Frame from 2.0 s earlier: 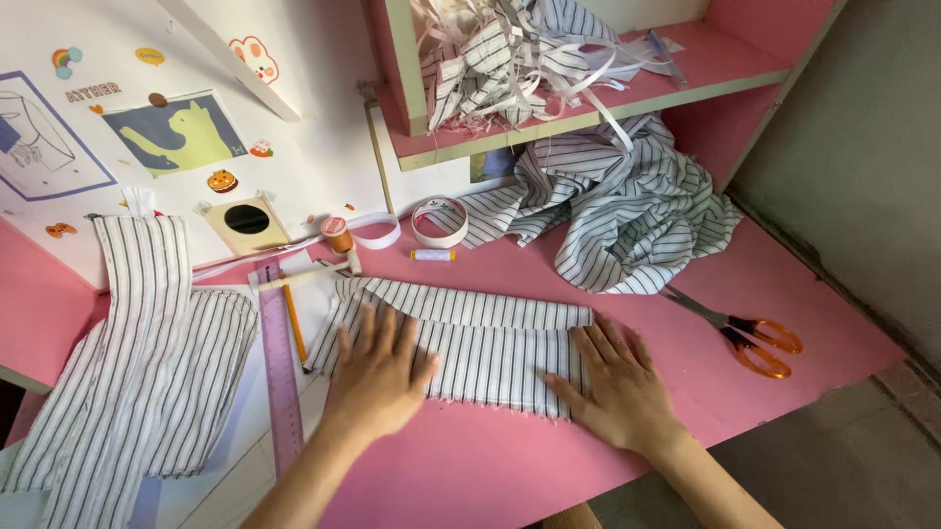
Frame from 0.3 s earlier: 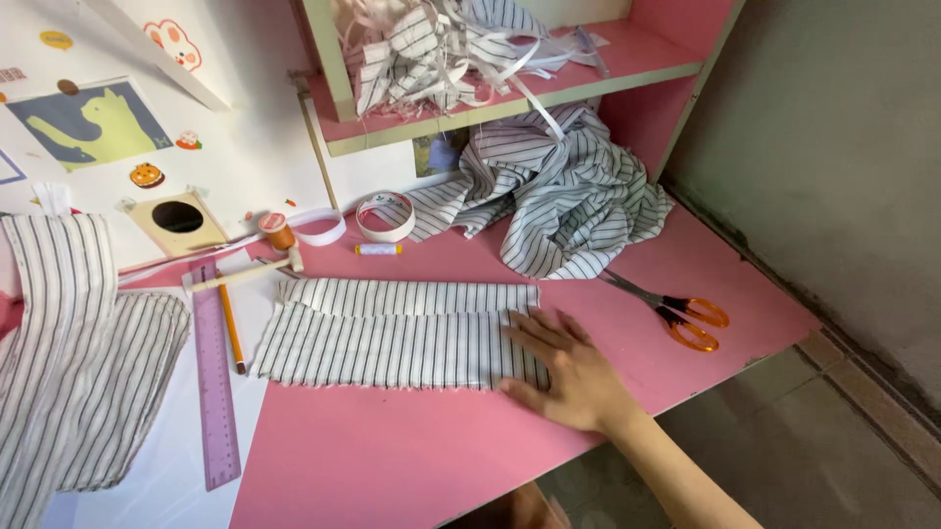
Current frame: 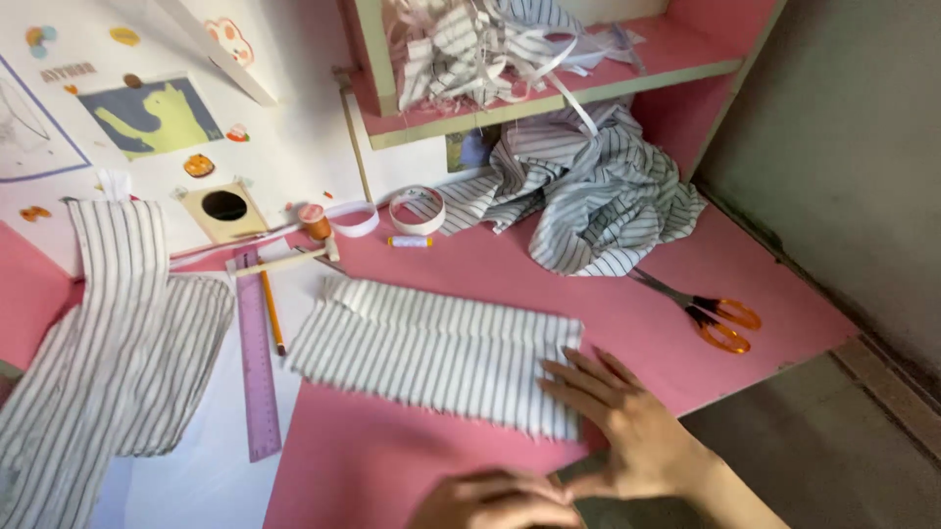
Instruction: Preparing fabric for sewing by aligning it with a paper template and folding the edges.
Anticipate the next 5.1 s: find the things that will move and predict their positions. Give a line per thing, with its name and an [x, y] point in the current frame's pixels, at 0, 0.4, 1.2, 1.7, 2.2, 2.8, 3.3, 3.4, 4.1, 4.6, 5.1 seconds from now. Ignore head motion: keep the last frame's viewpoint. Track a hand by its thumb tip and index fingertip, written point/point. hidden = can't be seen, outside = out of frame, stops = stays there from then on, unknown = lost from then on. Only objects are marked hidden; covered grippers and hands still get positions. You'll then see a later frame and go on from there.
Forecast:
striped fabric piece with white panel: [441, 357] [460, 443] [466, 416] [462, 410] [471, 410] stops
left hand: outside/[574, 516] [463, 520]/[464, 494] [349, 357]/[344, 331] [471, 388]/[445, 327] [407, 383]/[384, 328] [606, 370]/[601, 374] [604, 361]/[597, 373] [602, 363]/[594, 370] [399, 414]/[400, 401] outside [599, 374]/[595, 379]
right hand: [559, 509]/[542, 380] [620, 473]/[608, 458] [591, 332]/[608, 308] [475, 375]/[474, 326] [591, 358]/[588, 301] [633, 367]/[603, 340] [651, 373]/[615, 322] [652, 372]/[616, 323] [624, 363]/[605, 328] [617, 370]/[602, 332] [650, 384]/[617, 329]

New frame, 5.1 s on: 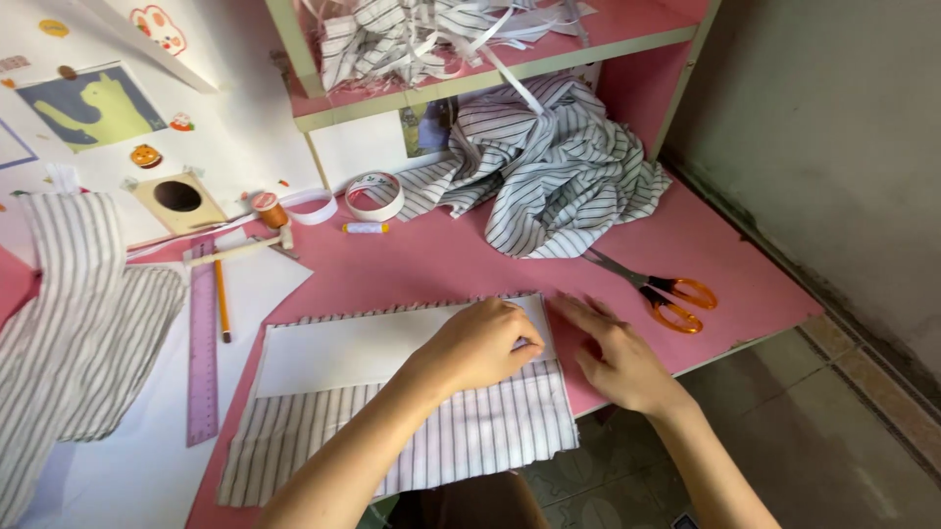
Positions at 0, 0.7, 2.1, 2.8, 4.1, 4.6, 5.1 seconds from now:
left hand: [532, 350]/[529, 355] [553, 336]/[550, 345] [548, 343]/[549, 350] [546, 339]/[557, 336] [550, 351]/[554, 350] [549, 353]/[554, 352] [551, 351]/[562, 346]
right hand: [586, 360]/[554, 303] [594, 342]/[559, 300] [603, 347]/[579, 315] [582, 366]/[553, 346] [587, 359]/[564, 338] stops

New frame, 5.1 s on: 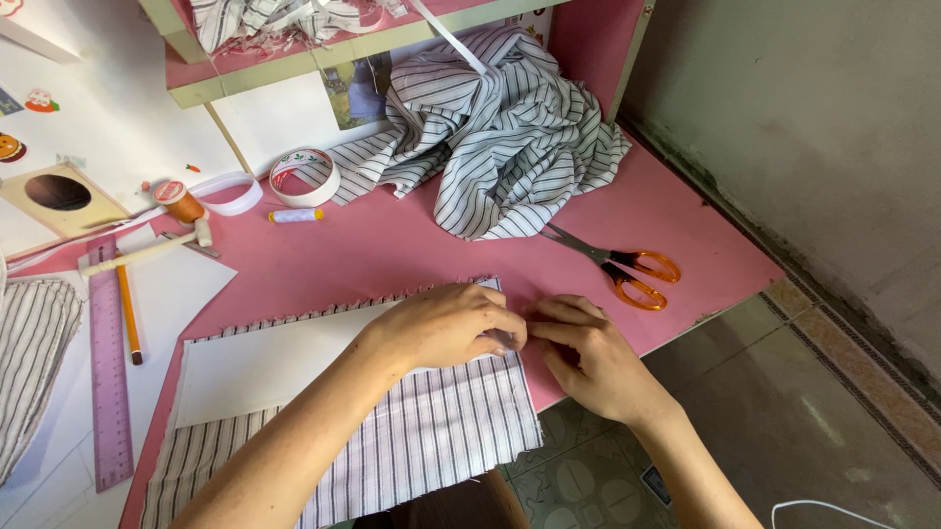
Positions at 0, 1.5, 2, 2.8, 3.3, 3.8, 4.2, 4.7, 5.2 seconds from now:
left hand: [505, 349]/[518, 341] [509, 352]/[512, 347] [508, 355]/[505, 351] [510, 353]/[508, 350] [510, 339]/[529, 343] [494, 339]/[505, 343] [484, 334]/[492, 333] [463, 332]/[469, 324] [514, 349]/[492, 373]
right hand: [541, 355]/[520, 334] [546, 356]/[517, 336] [545, 355]/[518, 340] [545, 357]/[523, 347] [544, 353]/[525, 347] [541, 352]/[516, 342] [538, 353]/[512, 338] [504, 344]/[491, 344] [519, 345]/[498, 341]

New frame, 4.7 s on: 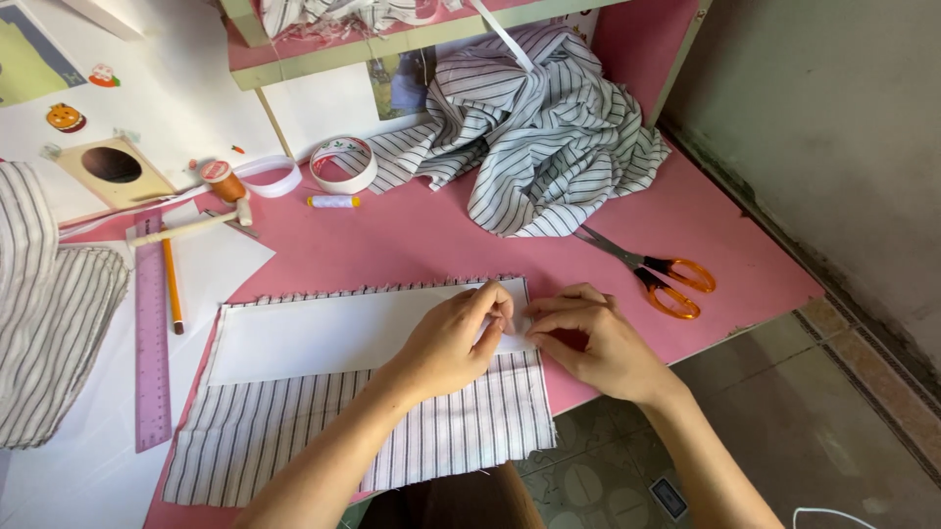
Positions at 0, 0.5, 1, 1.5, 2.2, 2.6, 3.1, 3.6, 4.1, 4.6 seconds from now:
striped fabric piece with white panel: [369, 385] [370, 387] [371, 388] [368, 368] [364, 370] [365, 369] [365, 369] [362, 369] stops
left hand: [498, 326]/[504, 319] [548, 347]/[524, 369] [536, 352]/[523, 371] [517, 351]/[514, 350] [525, 351]/[520, 361] [517, 352]/[514, 367] [512, 351]/[508, 357] [506, 349]/[505, 352] [501, 349]/[502, 358] [504, 349]/[483, 360]
right hand: [538, 341]/[525, 340] [553, 343]/[531, 338] [561, 345]/[534, 336] [558, 345]/[527, 337] [558, 347]/[536, 346] [560, 351]/[536, 344] [555, 360]/[523, 342] [566, 360]/[540, 359] [557, 382]/[523, 362] [521, 354]/[517, 348]

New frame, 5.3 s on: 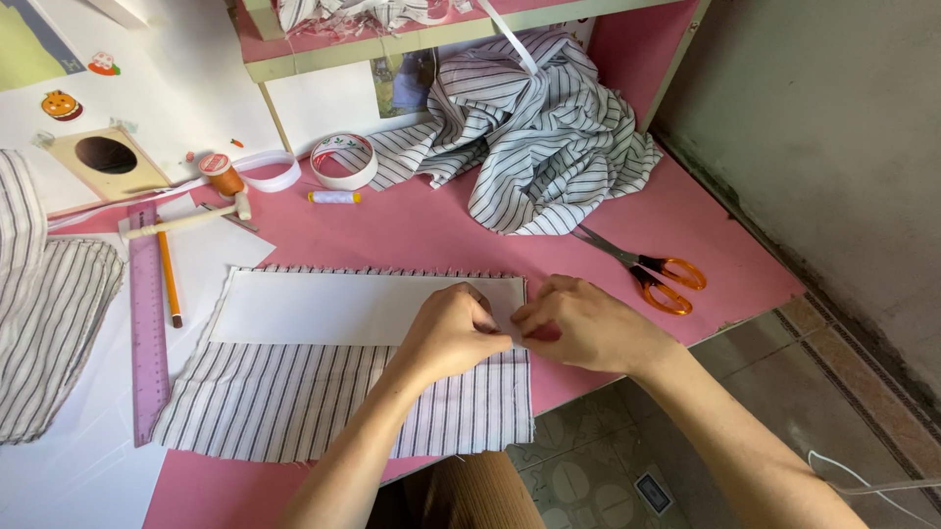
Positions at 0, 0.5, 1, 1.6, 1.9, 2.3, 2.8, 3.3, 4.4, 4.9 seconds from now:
short white tape backing strip: hidden hidden hidden hidden hidden hidden [515, 326] [517, 332] [535, 266] [581, 291]
left hand: [503, 343]/[480, 358] [501, 344]/[475, 358] [499, 342]/[479, 361] [501, 343]/[475, 359] [503, 341]/[473, 360] [500, 342]/[476, 360] [502, 343]/[481, 358] [498, 345]/[485, 356] [487, 338]/[487, 336] [505, 284]/[506, 264]
right hand: [518, 352]/[511, 341] [520, 344]/[513, 338] [518, 352]/[509, 343] [522, 347]/[512, 341] [521, 353]/[511, 350] [521, 343]/[519, 336] [520, 344]/[513, 340] [522, 344]/[519, 346] [561, 282]/[555, 268] [599, 267]/[608, 263]

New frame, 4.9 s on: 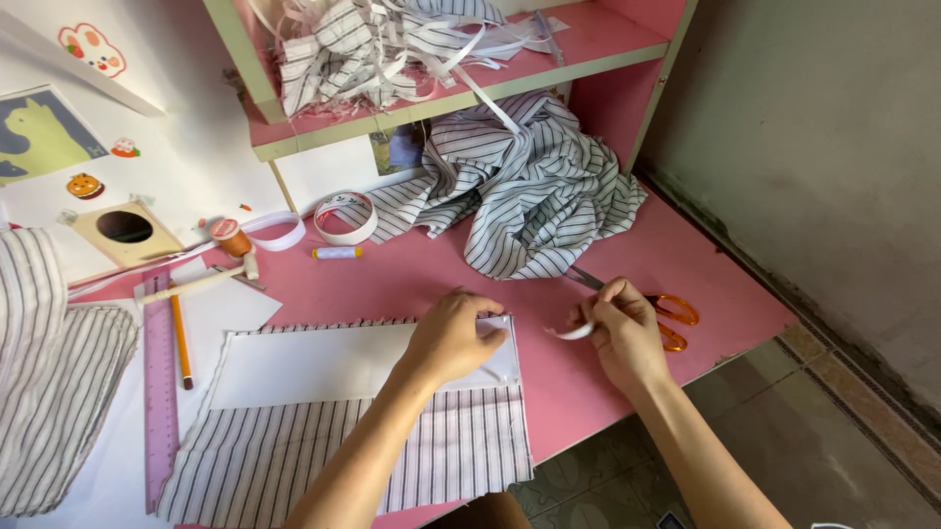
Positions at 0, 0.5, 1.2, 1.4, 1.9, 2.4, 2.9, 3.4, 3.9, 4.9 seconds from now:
short white tape backing strip: [573, 334] [587, 351] hidden hidden hidden hidden hidden hidden hidden hidden
left hand: [499, 331]/[500, 311] [497, 333]/[502, 315] [475, 325]/[486, 307] [475, 325]/[486, 307] [482, 320]/[487, 314] [487, 319]/[493, 312] [498, 303]/[505, 305] [496, 295]/[504, 299] [516, 293]/[520, 301] [501, 306]/[503, 306]
right hand: [589, 310]/[597, 306] [569, 301]/[576, 303] [519, 318]/[507, 315] [517, 324]/[508, 317] [517, 336]/[510, 325] [529, 342]/[523, 327] [521, 351]/[516, 341] stops

